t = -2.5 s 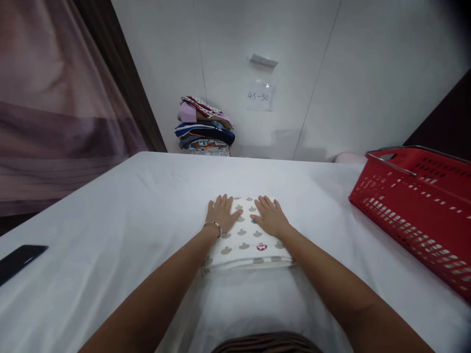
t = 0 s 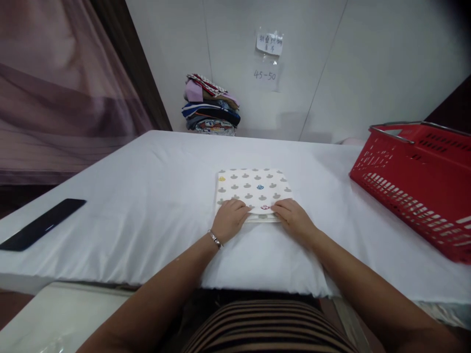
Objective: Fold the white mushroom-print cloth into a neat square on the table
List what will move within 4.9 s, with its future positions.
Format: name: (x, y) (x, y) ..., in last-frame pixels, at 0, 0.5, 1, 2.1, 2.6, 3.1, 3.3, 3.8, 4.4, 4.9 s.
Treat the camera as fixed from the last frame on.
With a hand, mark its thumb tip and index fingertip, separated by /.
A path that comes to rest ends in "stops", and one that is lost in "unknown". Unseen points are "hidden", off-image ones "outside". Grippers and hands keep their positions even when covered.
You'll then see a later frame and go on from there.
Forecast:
white mushroom-print cloth: (253, 193) (253, 193) (253, 193) (255, 197) (260, 199) (272, 201) (271, 201) (274, 201) stops
left hand: (250, 212)/(251, 211) (251, 219)/(254, 208) (243, 218)/(248, 214) (225, 198)/(214, 193) (232, 207)/(220, 197) (256, 227)/(250, 216) (260, 233)/(258, 224) (233, 196)/(235, 192) (232, 189)/(235, 191) (233, 187)/(235, 188)
right hand: (278, 212)/(270, 209) (279, 218)/(271, 210) (284, 215)/(274, 210) (276, 189)/(286, 179) (283, 190)/(290, 181) (287, 187)/(289, 173) (254, 205)/(250, 191) (256, 180)/(255, 174) (284, 175)/(287, 171) (284, 174)/(287, 170)

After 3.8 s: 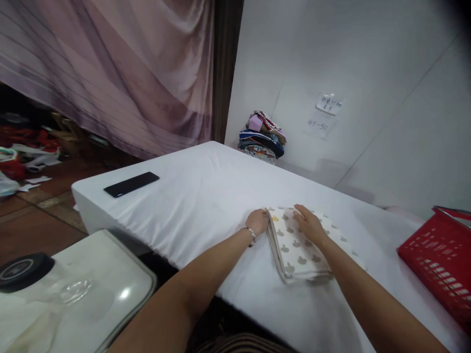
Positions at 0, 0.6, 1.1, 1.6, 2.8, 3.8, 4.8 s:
left hand: (268, 219)/(269, 217) (268, 213)/(270, 215) (270, 212)/(271, 213) (269, 211)/(270, 213) (265, 210)/(265, 211) (266, 211)/(267, 212) (272, 217)/(271, 218)
right hand: (296, 213)/(293, 207) (320, 219)/(323, 216) (320, 219)/(323, 216) unknown

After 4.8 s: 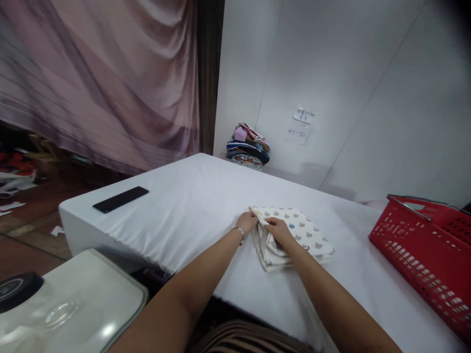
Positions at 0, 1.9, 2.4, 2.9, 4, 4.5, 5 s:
right hand: (266, 227)/(261, 224) (293, 205)/(295, 212) (293, 206)/(296, 211) (313, 226)/(315, 232) (315, 235)/(315, 236) (315, 236)/(316, 238) (279, 260)/(277, 236)

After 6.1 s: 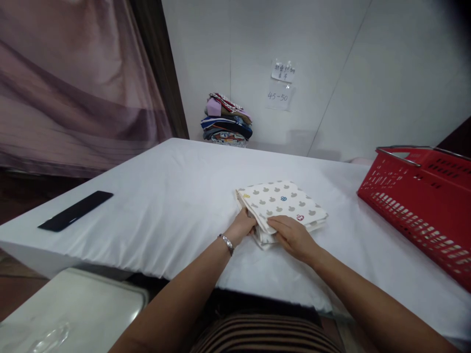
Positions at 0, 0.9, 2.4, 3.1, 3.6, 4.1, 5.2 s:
left hand: (262, 222)/(257, 211) (249, 210)/(252, 209) (236, 196)/(237, 196) (234, 195)/(236, 195) (234, 196)/(235, 195) (241, 205)/(243, 208) (244, 207)/(244, 208)
right hand: (278, 234)/(264, 224) (274, 239)/(261, 226) (263, 232)/(258, 219) (242, 215)/(240, 197) (255, 207)/(244, 199) (256, 207)/(243, 200) (251, 205)/(245, 201)

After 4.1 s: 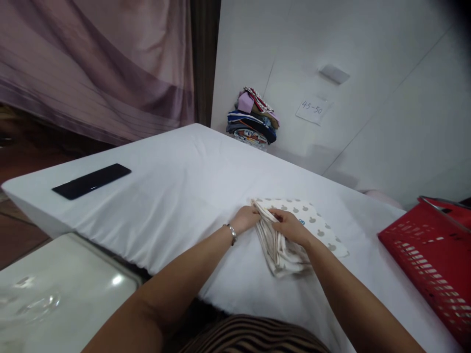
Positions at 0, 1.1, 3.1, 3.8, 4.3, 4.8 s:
left hand: (259, 218)/(261, 222) (262, 221)/(263, 222) (258, 208)/(260, 212) (261, 212)/(263, 213) (264, 216)/(263, 210) (270, 232)/(268, 231)
right hand: (277, 227)/(263, 214) (273, 223)/(266, 216) (302, 196)/(303, 203) (309, 205)/(310, 208) (313, 221)/(317, 221) (321, 228)/(324, 223)

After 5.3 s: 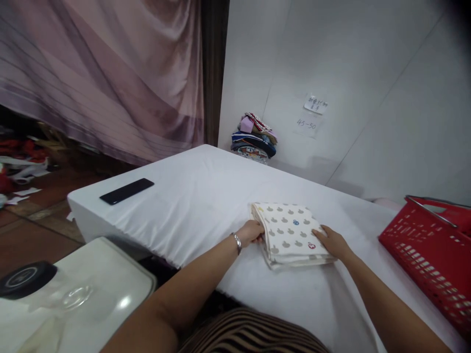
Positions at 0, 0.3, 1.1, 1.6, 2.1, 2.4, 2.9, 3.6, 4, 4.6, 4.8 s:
left hand: (267, 233)/(265, 232) (270, 239)/(269, 239) (269, 242)/(271, 243) (259, 219)/(263, 217) (252, 210)/(249, 205) (253, 213)/(253, 207) (253, 208)/(255, 204) (288, 240)/(291, 228) (291, 252)/(295, 243) (292, 254)/(289, 254) (294, 254)/(289, 255)
right hand: (314, 231)/(320, 227) (314, 230)/(319, 227) (280, 248)/(279, 228) (270, 256)/(266, 237) (267, 258)/(264, 243) (270, 253)/(264, 249) (273, 262)/(268, 254) (302, 239)/(302, 228) (334, 234)/(330, 235) (329, 241)/(330, 246) (329, 242)/(330, 246)

